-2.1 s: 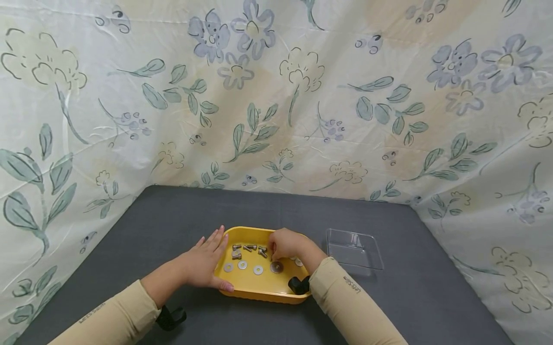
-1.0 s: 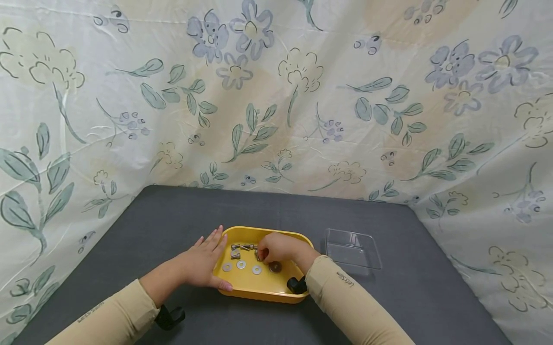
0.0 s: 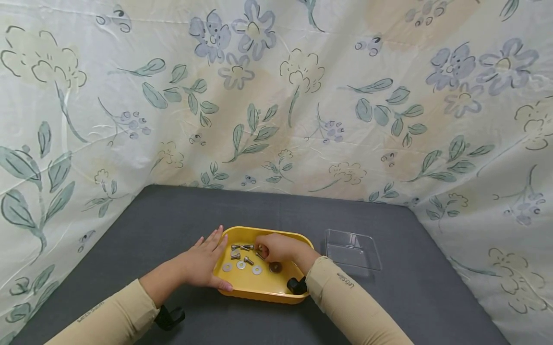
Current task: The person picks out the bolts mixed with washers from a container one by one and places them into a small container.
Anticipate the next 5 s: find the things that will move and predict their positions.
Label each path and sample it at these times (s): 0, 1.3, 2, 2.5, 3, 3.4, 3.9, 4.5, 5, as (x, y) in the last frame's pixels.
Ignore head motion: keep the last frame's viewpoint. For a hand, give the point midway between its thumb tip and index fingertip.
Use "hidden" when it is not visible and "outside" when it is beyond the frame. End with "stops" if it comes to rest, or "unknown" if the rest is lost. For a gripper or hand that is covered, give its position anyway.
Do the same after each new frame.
long thin silver bolt: hidden (258, 248) (265, 235) (281, 222) (302, 214) (315, 212) (332, 215) (347, 222) (354, 228)
short thick silver bolt: (248, 260) (259, 254) stops
right hand: (261, 257) (260, 252) (267, 239) (283, 226) (304, 217) (317, 216) (334, 219) (350, 225) (357, 232)

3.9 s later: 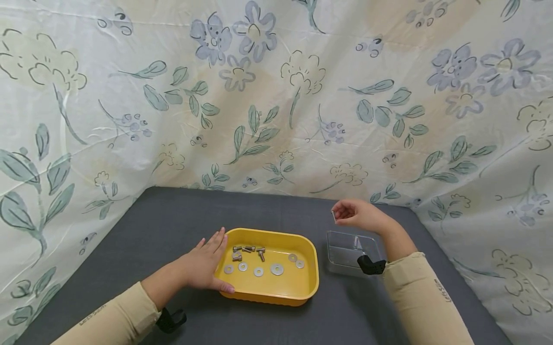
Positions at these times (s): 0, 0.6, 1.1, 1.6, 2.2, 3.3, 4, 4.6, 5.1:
long thin silver bolt: (334, 217) (349, 223) (356, 230) (359, 233) (360, 235) (335, 258) (335, 258) hidden hidden
right hand: (336, 220) (352, 226) (359, 233) (361, 235) (360, 236) (356, 228) (335, 223) (308, 224) (289, 230)

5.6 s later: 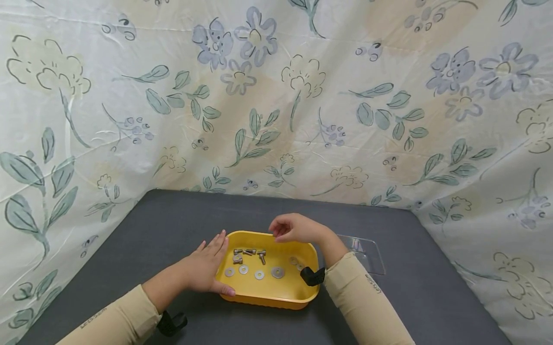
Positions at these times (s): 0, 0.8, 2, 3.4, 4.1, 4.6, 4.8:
short thick silver bolt: (262, 259) (262, 259) (263, 260) (265, 255) (279, 235) (298, 226) (308, 223)
right hand: (274, 238) (266, 250) (264, 266) (266, 259) (281, 240) (300, 231) (308, 229)

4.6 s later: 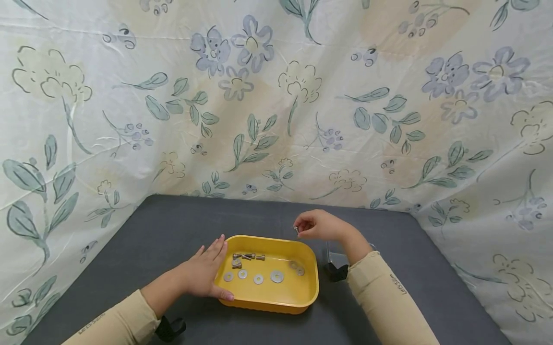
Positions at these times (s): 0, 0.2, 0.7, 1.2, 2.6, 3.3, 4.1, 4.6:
short thick silver bolt: (296, 229) (306, 226) (326, 228) (340, 233) (336, 258) stops
right hand: (298, 234) (306, 232) (327, 233) (343, 237) (350, 241) (348, 237) (324, 233) (298, 234)

